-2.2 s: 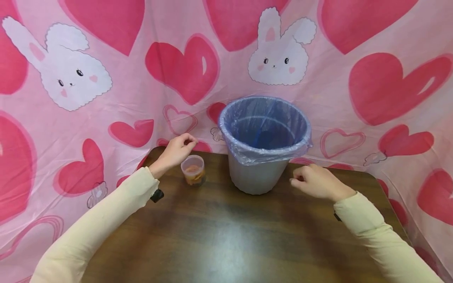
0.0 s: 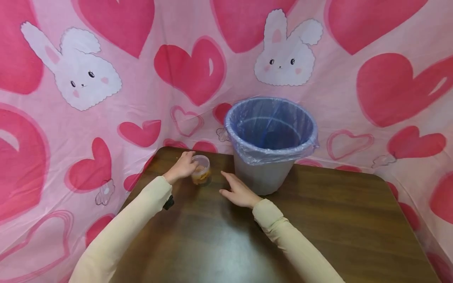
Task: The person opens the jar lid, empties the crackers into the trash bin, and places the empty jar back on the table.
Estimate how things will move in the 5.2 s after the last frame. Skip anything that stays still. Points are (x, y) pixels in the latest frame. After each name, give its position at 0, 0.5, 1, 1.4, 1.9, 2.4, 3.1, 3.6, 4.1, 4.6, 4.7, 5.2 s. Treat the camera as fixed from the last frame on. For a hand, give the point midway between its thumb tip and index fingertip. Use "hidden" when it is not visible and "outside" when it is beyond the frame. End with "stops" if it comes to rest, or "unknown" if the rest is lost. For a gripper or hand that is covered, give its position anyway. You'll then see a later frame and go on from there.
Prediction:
small clear lidded cracker jar: (200, 170) (201, 170) (200, 170) (201, 171) (204, 174) (205, 176) (206, 177) (207, 179) (208, 182) stops
left hand: (195, 158) (199, 159) (200, 163) (201, 165) (201, 168) (203, 171) (206, 173) (208, 175) (209, 177) stops

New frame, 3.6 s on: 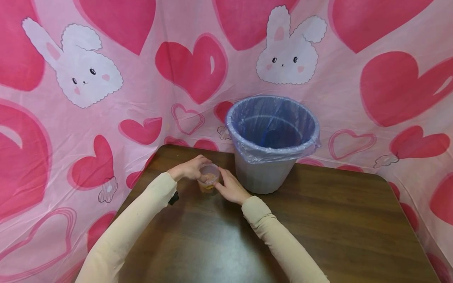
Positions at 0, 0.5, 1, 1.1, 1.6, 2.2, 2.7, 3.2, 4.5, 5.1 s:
small clear lidded cracker jar: (208, 178) (208, 180) (209, 181) (209, 182) (210, 183) (212, 186) (213, 189) (215, 190) (218, 193) (220, 195)
left hand: (208, 173) (210, 175) (209, 177) (208, 176) (208, 178) (209, 182) (211, 186) (213, 186) (216, 191) (218, 192)
right hand: (216, 176) (217, 177) (217, 178) (217, 178) (217, 178) (218, 179) (219, 180) (221, 180) (226, 184) (228, 185)

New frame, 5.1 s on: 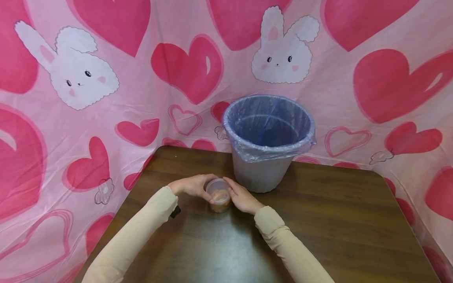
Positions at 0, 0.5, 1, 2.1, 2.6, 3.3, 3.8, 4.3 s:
small clear lidded cracker jar: (218, 195) (224, 198) (227, 200) (238, 203) (243, 205) (248, 206) stops
left hand: (217, 192) (222, 196) (226, 199) (237, 203) (242, 204) (247, 207) stops
right hand: (226, 184) (229, 186) (233, 187) (242, 190) (248, 192) (253, 194) stops

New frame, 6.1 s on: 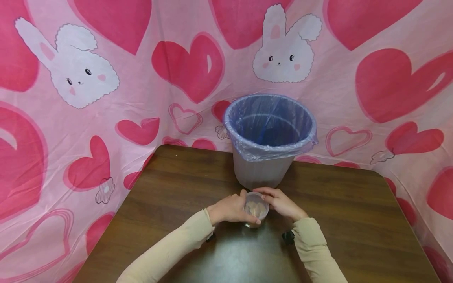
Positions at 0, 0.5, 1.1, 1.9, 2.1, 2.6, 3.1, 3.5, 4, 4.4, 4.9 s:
right hand: (258, 195) (258, 195) (262, 201) (257, 212) stops

